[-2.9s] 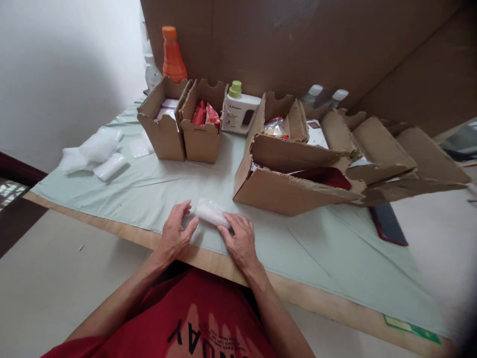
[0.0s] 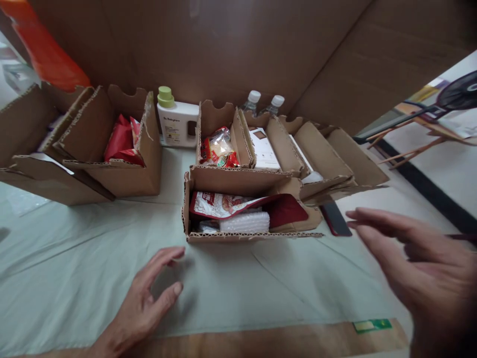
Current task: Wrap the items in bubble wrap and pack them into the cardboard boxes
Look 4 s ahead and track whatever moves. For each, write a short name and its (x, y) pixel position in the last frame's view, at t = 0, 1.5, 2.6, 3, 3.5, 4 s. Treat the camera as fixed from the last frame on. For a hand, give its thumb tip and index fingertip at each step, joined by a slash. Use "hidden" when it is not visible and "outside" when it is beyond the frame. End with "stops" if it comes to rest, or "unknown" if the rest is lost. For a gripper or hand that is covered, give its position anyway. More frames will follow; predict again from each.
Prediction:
bubble-wrapped item: (244, 223) (203, 280) (184, 225) (192, 224) (190, 225) (175, 206)
cardboard box with dark red and white pouch: (250, 207) (211, 247) (201, 216) (207, 216) (206, 216) (195, 196)
left hand: (181, 282)/(184, 251) (126, 306)/(129, 240) unknown
right hand: (352, 231)/(347, 209) (223, 316)/(230, 273) (206, 263)/(209, 251) (208, 264)/(211, 252) (206, 265)/(210, 254) (190, 251)/(199, 242)

